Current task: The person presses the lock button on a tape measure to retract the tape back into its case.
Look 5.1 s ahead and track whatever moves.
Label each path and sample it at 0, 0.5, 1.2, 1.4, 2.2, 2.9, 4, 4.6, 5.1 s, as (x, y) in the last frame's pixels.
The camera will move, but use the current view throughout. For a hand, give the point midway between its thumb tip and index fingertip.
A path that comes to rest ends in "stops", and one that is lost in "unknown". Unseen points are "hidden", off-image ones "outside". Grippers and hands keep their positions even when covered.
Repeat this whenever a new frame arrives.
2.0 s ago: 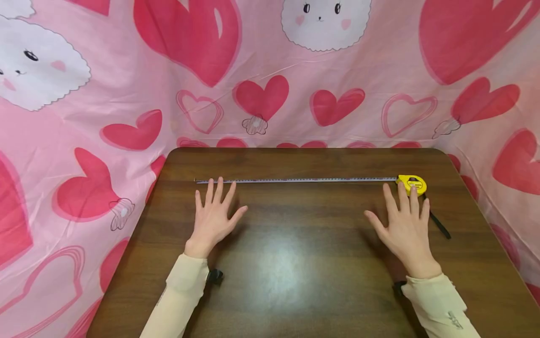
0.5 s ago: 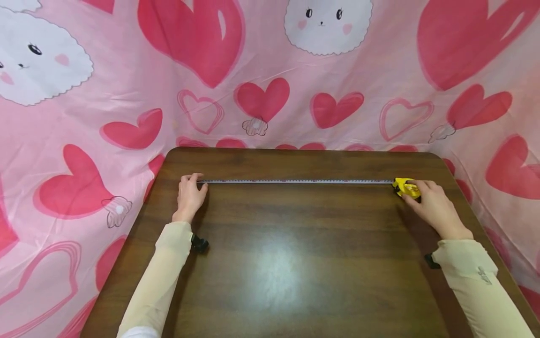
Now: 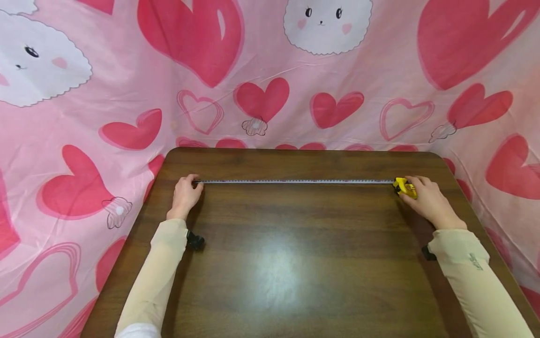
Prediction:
yellow tape measure: (406, 188) (405, 188) (406, 190) (407, 193) (419, 199) (423, 199) (417, 199) stops
left hand: (197, 180) (196, 184) (191, 189) (190, 190) (189, 187) (186, 187) (184, 189) (185, 190) (189, 190)
right hand: (407, 187) (407, 188) (406, 189) (405, 190) (414, 201) (419, 209) (414, 208) stops

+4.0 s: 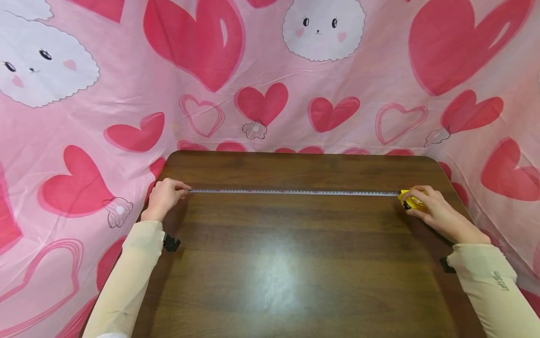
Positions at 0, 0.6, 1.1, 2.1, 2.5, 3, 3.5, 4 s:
yellow tape measure: (410, 200) (410, 202) (408, 203) (403, 205) (399, 204) (395, 204) (392, 205) (389, 206)
left hand: (185, 190) (186, 191) (190, 191) (198, 191) (202, 190) (207, 189) stops
right hand: (409, 209) (410, 204) (409, 206) (402, 207) (398, 207) (394, 207) (392, 207) (388, 207)

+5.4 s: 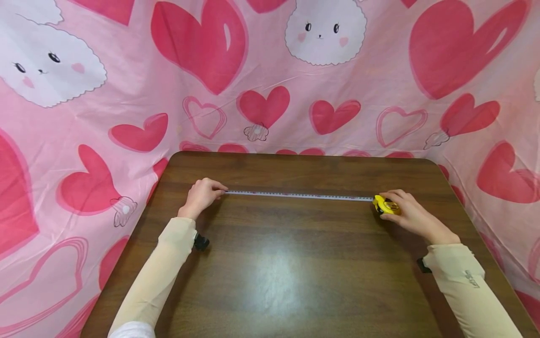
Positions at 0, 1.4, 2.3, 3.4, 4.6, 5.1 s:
yellow tape measure: (385, 206) (378, 209) (370, 208) (366, 208) (360, 208) (358, 208)
left hand: (224, 191) (233, 193) (239, 193) (244, 194) (251, 194) (256, 194)
right hand: (384, 208) (376, 210) (368, 209) (364, 209) (357, 209) (354, 209)

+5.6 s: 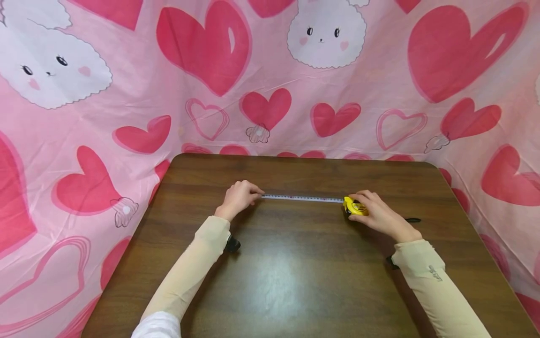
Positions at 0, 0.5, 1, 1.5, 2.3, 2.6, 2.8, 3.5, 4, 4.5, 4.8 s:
yellow tape measure: (355, 207) (351, 207) (346, 207) (343, 207) (338, 208) (336, 208) (335, 208) (331, 209) (329, 210) (325, 210) (324, 210)
left hand: (262, 196) (267, 195) (271, 196) (274, 196) (282, 198) (284, 199) (286, 199) (290, 201) (294, 201) (298, 201) (300, 202)
right hand: (351, 208) (347, 207) (343, 207) (340, 208) (333, 209) (332, 209) (331, 209) (326, 211) (324, 212) (320, 211) (319, 212)

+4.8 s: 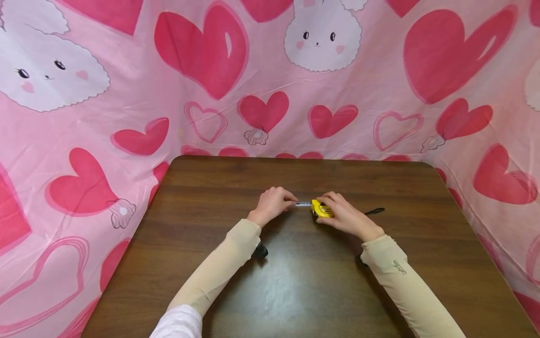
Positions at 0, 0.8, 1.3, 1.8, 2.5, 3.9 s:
yellow tape measure: (321, 210) (319, 213) (318, 213) (317, 214) (320, 214) (363, 204)
left hand: (298, 203) (305, 205) (308, 206) (309, 206) (308, 207) (258, 209)
right hand: (317, 213) (314, 215) (313, 216) (312, 216) (316, 218) (359, 205)

